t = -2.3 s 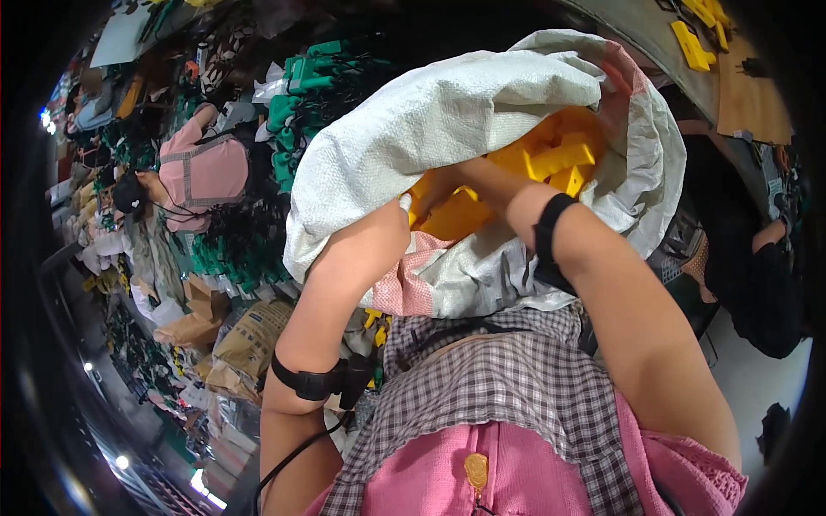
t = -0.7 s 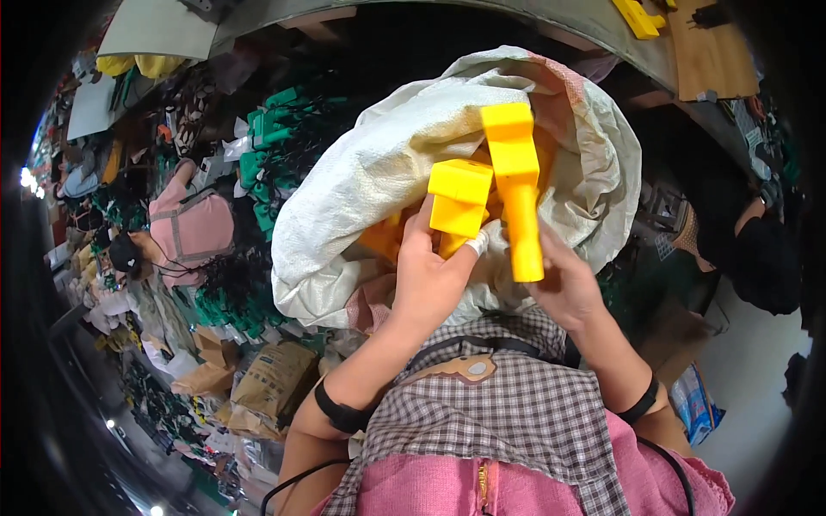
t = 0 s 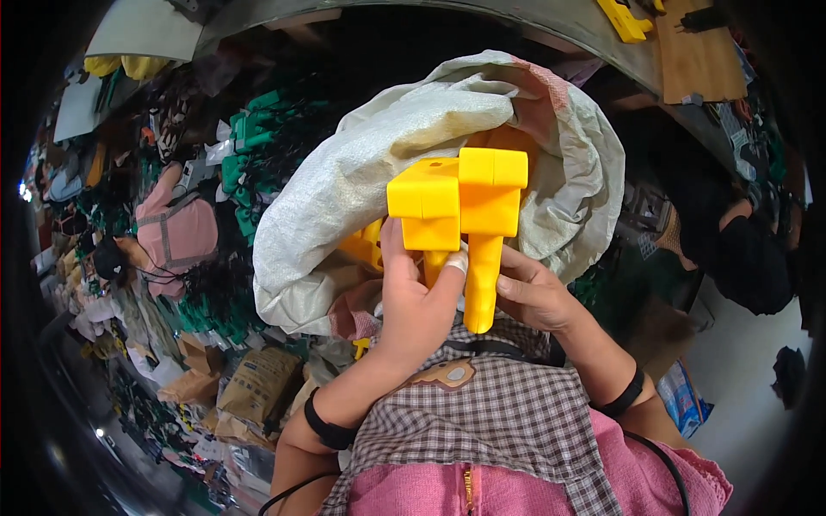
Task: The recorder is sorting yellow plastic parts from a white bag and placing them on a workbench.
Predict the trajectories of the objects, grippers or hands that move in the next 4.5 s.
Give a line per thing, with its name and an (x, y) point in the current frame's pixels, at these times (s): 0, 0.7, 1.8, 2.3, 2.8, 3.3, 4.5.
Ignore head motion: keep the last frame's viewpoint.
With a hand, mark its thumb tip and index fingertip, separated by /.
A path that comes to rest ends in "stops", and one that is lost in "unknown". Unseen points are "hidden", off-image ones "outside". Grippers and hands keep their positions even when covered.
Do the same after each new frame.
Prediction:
yellow plastic handle housing: (427, 213) (460, 253) (462, 293) (466, 300) (466, 299) (465, 299) (390, 230)
yellow plastic handle housing: (489, 217) (505, 256) (501, 317) (501, 330) (500, 329) (499, 327) (467, 278)
left hand: (457, 260)/(427, 212) (463, 312)/(419, 226) (440, 347)/(432, 250) (434, 356)/(434, 264) (434, 350)/(435, 258) (431, 349)/(433, 260) (415, 281)/(383, 216)
right hand: (500, 279)/(466, 244) (527, 281)/(521, 221) (500, 311)/(468, 257) (491, 321)/(458, 279) (489, 320)/(458, 277) (491, 316)/(457, 275) (503, 281)/(485, 245)

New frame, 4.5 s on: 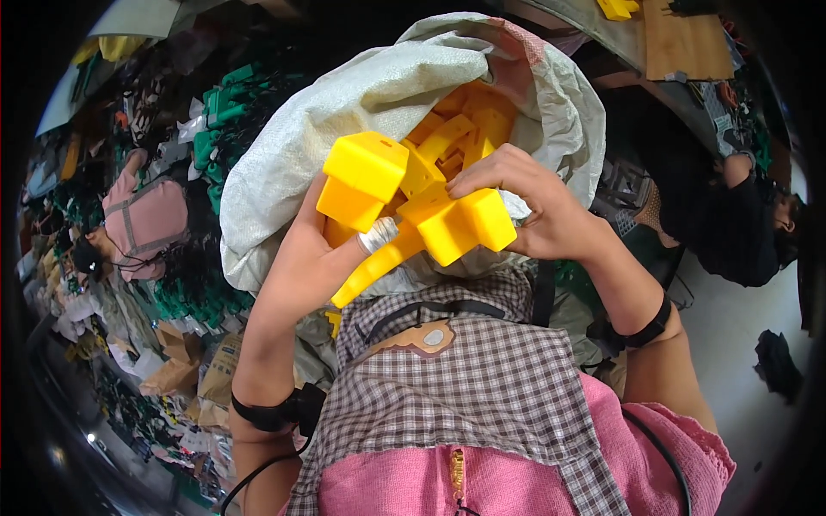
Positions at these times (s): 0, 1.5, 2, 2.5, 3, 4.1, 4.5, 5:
white woven sack: (413, 155) (394, 175) (402, 165) stops
yellow plastic handle housing: hidden hidden (420, 211) (407, 227) (349, 298) hidden hidden hidden
yellow plastic handle housing: hidden hidden hidden hidden hidden (459, 198) (450, 236) (286, 373)
left hand: (386, 234)/(354, 172) (280, 250)/(272, 207) (384, 272)/(366, 194) (370, 280)/(351, 252) (343, 328)/(332, 297) (404, 262)/(353, 148) (408, 275)/(405, 200) (282, 374)/(278, 356)
right hand: (480, 234)/(460, 194) (315, 194)/(305, 181) (404, 188)/(419, 185) (424, 265)/(386, 203) (395, 190)/(376, 158) (470, 154)/(436, 198) (432, 189)/(419, 221) (393, 162)/(393, 156)

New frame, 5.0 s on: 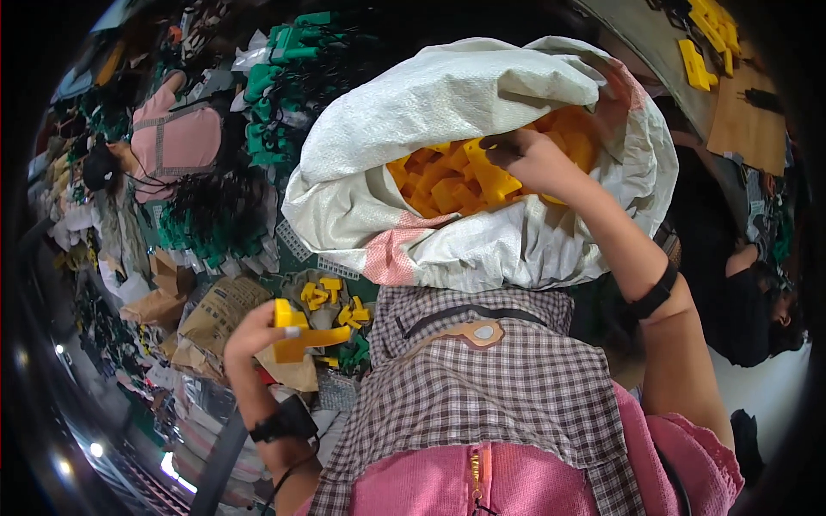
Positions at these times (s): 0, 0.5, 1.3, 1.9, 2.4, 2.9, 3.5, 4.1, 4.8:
white woven sack: (481, 165) (483, 147) (479, 157) stops
yellow plastic handle housing: hidden hidden (466, 158) (453, 192) (441, 202) (448, 208) (452, 219) (456, 253) (524, 281)
yellow plastic handle housing: hidden hidden hidden hidden hidden hidden hidden (513, 197) (523, 228)
left hand: (297, 334)/(295, 314) (451, 174)/(459, 151) (424, 179)/(421, 130) (448, 219)/(447, 159) (435, 241)/(421, 173) (440, 239)/(427, 189) (438, 252)/(437, 203) (447, 285)/(460, 243) (495, 324)/(538, 270)
right hand: (487, 153)/(483, 147) (433, 91)/(422, 60) (521, 161)/(497, 130) (501, 186)/(495, 169) (487, 198)/(484, 178) (492, 201)/(480, 177) (442, 134)/(440, 112) (551, 192)/(554, 209) (572, 227)/(555, 239)

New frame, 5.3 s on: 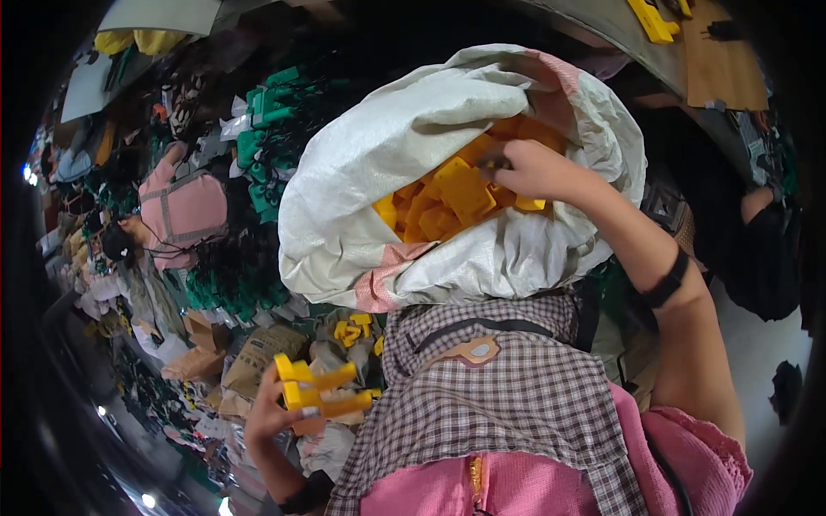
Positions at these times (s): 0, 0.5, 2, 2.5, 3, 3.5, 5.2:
white woven sack: (462, 181) (462, 181) (462, 181) (462, 181) (468, 189) (479, 178) (470, 172)
yellow plastic handle housing: (325, 404) (388, 326) (461, 281) (406, 289) (391, 257) (414, 286) (510, 236)
yellow plastic handle housing: hidden hidden (503, 216) (464, 180) hidden hidden hidden
yellow plastic handle housing: hidden hidden hidden hidden hidden (476, 204) (536, 153)
left hand: (317, 416)/(309, 380) (396, 348)/(378, 297) (454, 302)/(459, 260) (410, 282)/(384, 237) (377, 248)/(356, 231) (408, 304)/(388, 259) (521, 224)/(499, 181)
right hand: (488, 173)/(488, 159) (424, 157)/(403, 135) (497, 175)/(492, 212) (461, 144)/(469, 126) (423, 173)/(405, 141) (517, 208)/(474, 171) (533, 263)/(551, 131)

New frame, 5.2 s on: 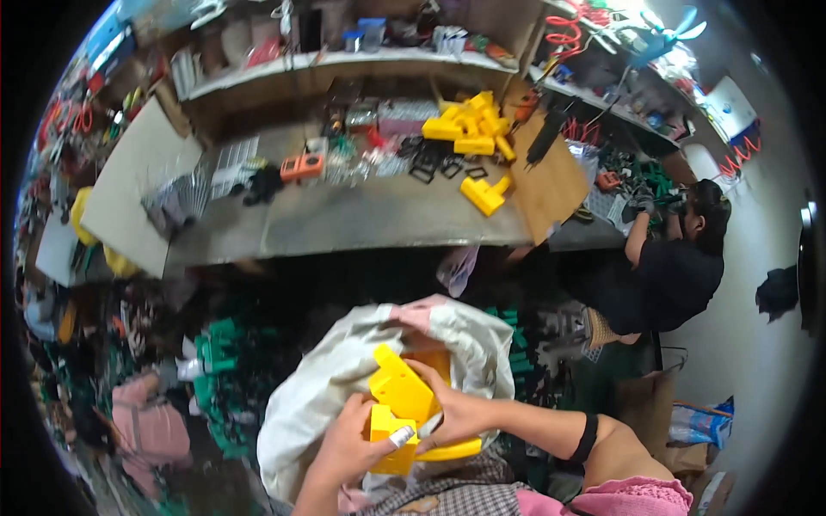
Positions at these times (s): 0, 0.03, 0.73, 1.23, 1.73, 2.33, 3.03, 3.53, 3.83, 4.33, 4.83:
white woven sack: (387, 393) (387, 393) (387, 393) (395, 382) (383, 390) (353, 386) (352, 392) (381, 414) stops
yellow plastic handle housing: (403, 441) (405, 437) (442, 220) (450, 122) hidden hidden hidden hidden hidden hidden hidden
yellow plastic handle housing: (401, 384) (406, 381) (429, 207) (424, 113) hidden hidden hidden hidden hidden hidden hidden
yellow plastic handle housing: hidden hidden hidden hidden hidden hidden hidden hidden (369, 429) (361, 442) (361, 449)
left hand: (403, 433)/(386, 409) (405, 422)/(388, 402) (416, 216)/(366, 182) (419, 371)/(408, 350) (297, 345)/(303, 353) (247, 371)/(260, 361) (329, 419)/(329, 394) (314, 460)/(304, 444) (333, 468)/(316, 429) (358, 470)/(341, 436) (356, 469)/(341, 442)
right hand: (423, 452)/(410, 363) (423, 447)/(416, 357) (442, 232)/(437, 225) (448, 102)/(451, 108) (424, 396)/(403, 409) (322, 387)/(315, 385) (318, 396)/(317, 388) (380, 385)/(379, 375) (398, 406)/(398, 396) (390, 414)/(389, 409) (390, 418)/(387, 414)

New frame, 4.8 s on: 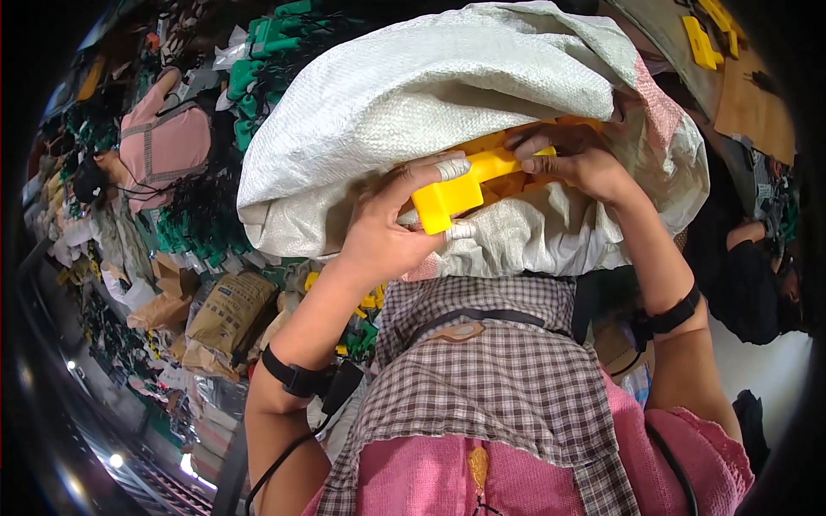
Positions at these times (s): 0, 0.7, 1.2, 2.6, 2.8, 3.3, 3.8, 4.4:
yellow plastic handle housing: (462, 191) (457, 208) (331, 350) hidden hidden hidden hidden hidden
yellow plastic handle housing: hidden hidden hidden (493, 243) (491, 251) (479, 246) (466, 247) (466, 328)
left hand: (440, 218)/(446, 168) (444, 247)/(439, 177) (341, 361)/(323, 328) (485, 277)/(481, 203) (477, 283)/(484, 214) (456, 276)/(465, 213) (448, 272)/(454, 221) (443, 349)/(458, 308)
right hand: (525, 166)/(518, 159) (524, 183)/(514, 177) (485, 171)/(489, 160) (558, 267)/(544, 231) (559, 264)/(547, 232) (558, 249)/(548, 225) (552, 243)/(542, 226) (499, 203)/(480, 178)

